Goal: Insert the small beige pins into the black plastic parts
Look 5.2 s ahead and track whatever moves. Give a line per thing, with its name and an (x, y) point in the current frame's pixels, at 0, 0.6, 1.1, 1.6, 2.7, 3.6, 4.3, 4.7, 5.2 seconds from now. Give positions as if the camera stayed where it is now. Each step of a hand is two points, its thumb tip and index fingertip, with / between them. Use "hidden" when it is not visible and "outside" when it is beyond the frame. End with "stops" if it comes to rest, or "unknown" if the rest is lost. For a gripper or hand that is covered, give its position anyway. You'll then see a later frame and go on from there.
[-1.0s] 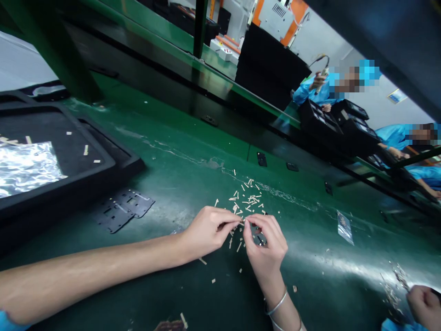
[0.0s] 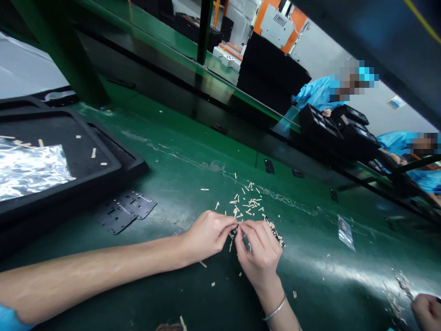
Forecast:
black plastic plate: (219, 129) (219, 129) (219, 129) (219, 129) (244, 138) (256, 233) (255, 231) (255, 232) (260, 245)
small beige pin: (238, 223) (240, 224) (239, 230) (242, 233) hidden (260, 224) (260, 224) (260, 223) (268, 232)
left hand: (233, 225)/(239, 232) (240, 221)/(235, 230) (242, 228)/(232, 236) (190, 172)/(195, 169) (243, 141)/(241, 143) (251, 238)/(244, 234) (253, 236)/(244, 232) (252, 236)/(243, 233) (261, 247)/(249, 236)
right hand: (243, 231)/(237, 228) (251, 229)/(246, 224) (244, 235)/(240, 236) (247, 237)/(245, 241) (248, 232)/(244, 238) (262, 226)/(263, 232) (262, 225)/(261, 229) (261, 224)/(262, 230) (266, 235)/(266, 237)

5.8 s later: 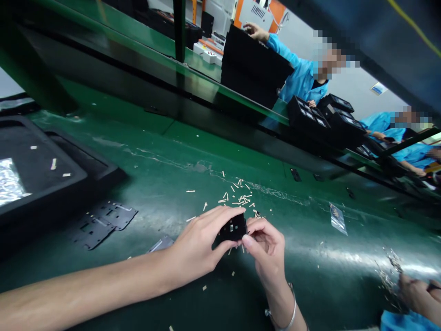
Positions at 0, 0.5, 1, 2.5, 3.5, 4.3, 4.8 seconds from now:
black plastic plate: (232, 230) (234, 230) (224, 193) (265, 164) stops
left hand: (235, 238)/(247, 213) (233, 236)/(251, 216) (224, 190)/(229, 188) (233, 222)/(227, 230) (230, 222)/(230, 231) (226, 220)/(230, 227) (222, 224)/(225, 234)
right hand: (246, 235)/(247, 239) (245, 233)/(246, 238) (258, 212)/(258, 217) (235, 224)/(234, 218) (237, 226)/(232, 225) (249, 220)/(242, 216) (230, 229)/(225, 227)

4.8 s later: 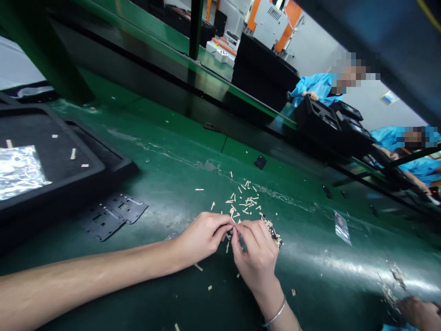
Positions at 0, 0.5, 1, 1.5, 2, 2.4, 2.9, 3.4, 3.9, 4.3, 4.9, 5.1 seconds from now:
black plastic plate: (172, 237) (172, 237) (172, 237) (209, 230) (239, 238) (239, 236) (238, 236) (238, 236) (244, 242) (244, 238) (245, 237) (245, 241)
small beige pin: (234, 225) (237, 228) (242, 229) (246, 225) (250, 224) (249, 224) (248, 224) (248, 225) (251, 227) hidden hidden hidden
left hand: (230, 225)/(233, 236) (238, 223)/(232, 233) (219, 223)/(213, 223) (217, 223)/(215, 227) (243, 229)/(230, 225) (242, 231)/(231, 228) (242, 233)/(234, 229) (241, 234)/(236, 233) (246, 233)/(235, 227) (246, 250)/(246, 216) (231, 236)/(253, 220) (233, 238)/(256, 225)
right hand: (239, 231)/(233, 229) (252, 226)/(247, 223) (248, 234)/(245, 236) (248, 228)/(248, 232) (251, 226)/(253, 231) (249, 227)/(251, 233) (248, 226)/(250, 230) (247, 227)/(250, 230) (250, 230)/(252, 231) (248, 236)/(254, 238) (248, 248)/(250, 245) (249, 255)/(249, 246)

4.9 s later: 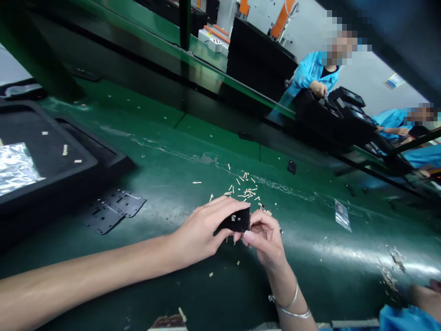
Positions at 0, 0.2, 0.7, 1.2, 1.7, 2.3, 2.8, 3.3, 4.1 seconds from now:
black plastic plate: (236, 222) (236, 225) (233, 189) (231, 140) stops
small beige pin: hidden hidden hidden hidden (250, 228) (241, 219) (240, 211) stops
left hand: (229, 225)/(250, 208) (230, 227)/(253, 213) (230, 192)/(236, 192) (218, 129)/(212, 128) (241, 212)/(243, 213) (241, 215)/(238, 220) (240, 211)/(240, 217) (237, 212)/(238, 220) (234, 212)/(236, 218)
right hand: (245, 235)/(247, 232) (247, 242)/(247, 234) (261, 204)/(253, 216) (260, 225)/(256, 225) (253, 222)/(253, 224) (244, 222)/(246, 225) (245, 214)/(241, 215) (247, 214)/(243, 218) (245, 215)/(240, 216)

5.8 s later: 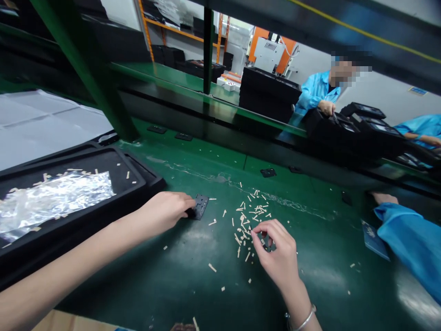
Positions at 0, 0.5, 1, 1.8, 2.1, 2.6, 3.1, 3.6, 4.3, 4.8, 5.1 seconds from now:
black plastic plate: (187, 211) (242, 232) (241, 231) (239, 231) (239, 231) (241, 238) (242, 227) (244, 230) (238, 197) (257, 169) (257, 169)
left hand: (184, 210)/(188, 215) (252, 227)/(241, 220) (247, 235)/(239, 227) (246, 235)/(240, 230) (246, 235)/(240, 230) (251, 240)/(242, 231) (250, 245)/(255, 222) (241, 239)/(262, 226) (241, 197)/(244, 202) (250, 168)/(249, 165) (249, 213)/(250, 217)
right hand: (257, 233)/(254, 238) (257, 227)/(258, 232) (257, 231)/(258, 234) (255, 230)/(256, 234) (254, 230)/(257, 233) (254, 235)/(259, 238) (252, 238)/(256, 241) (254, 238)/(257, 243) (268, 235)/(265, 239) (271, 244)/(266, 244) (266, 236)/(265, 238)

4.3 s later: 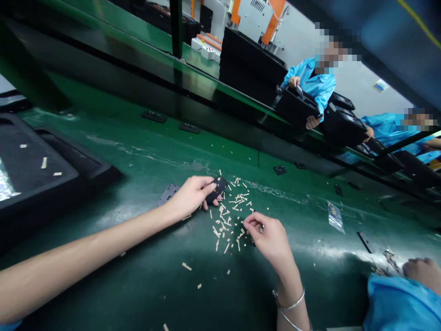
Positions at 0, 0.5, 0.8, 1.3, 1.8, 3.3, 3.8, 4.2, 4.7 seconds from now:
black plastic plate: (216, 189) (239, 156) stops
small beige pin: hidden hidden (242, 223) (232, 217) (231, 217) (232, 219) (232, 218) (232, 219) (230, 212)
left hand: (220, 187)/(223, 192) (231, 154)/(230, 150) (229, 204)/(230, 208) (234, 218)/(226, 227) (232, 211)/(229, 218) (230, 218)/(229, 226) (229, 217)/(230, 227) (227, 220)/(233, 228) (227, 213)/(230, 220)
right hand: (248, 224)/(245, 228) (251, 231)/(245, 232) (246, 225)/(245, 228) (234, 223)/(232, 216) (236, 220)/(240, 210) (238, 223)/(230, 222) (238, 221)/(231, 224) (236, 221)/(231, 224) (238, 220)/(230, 217)

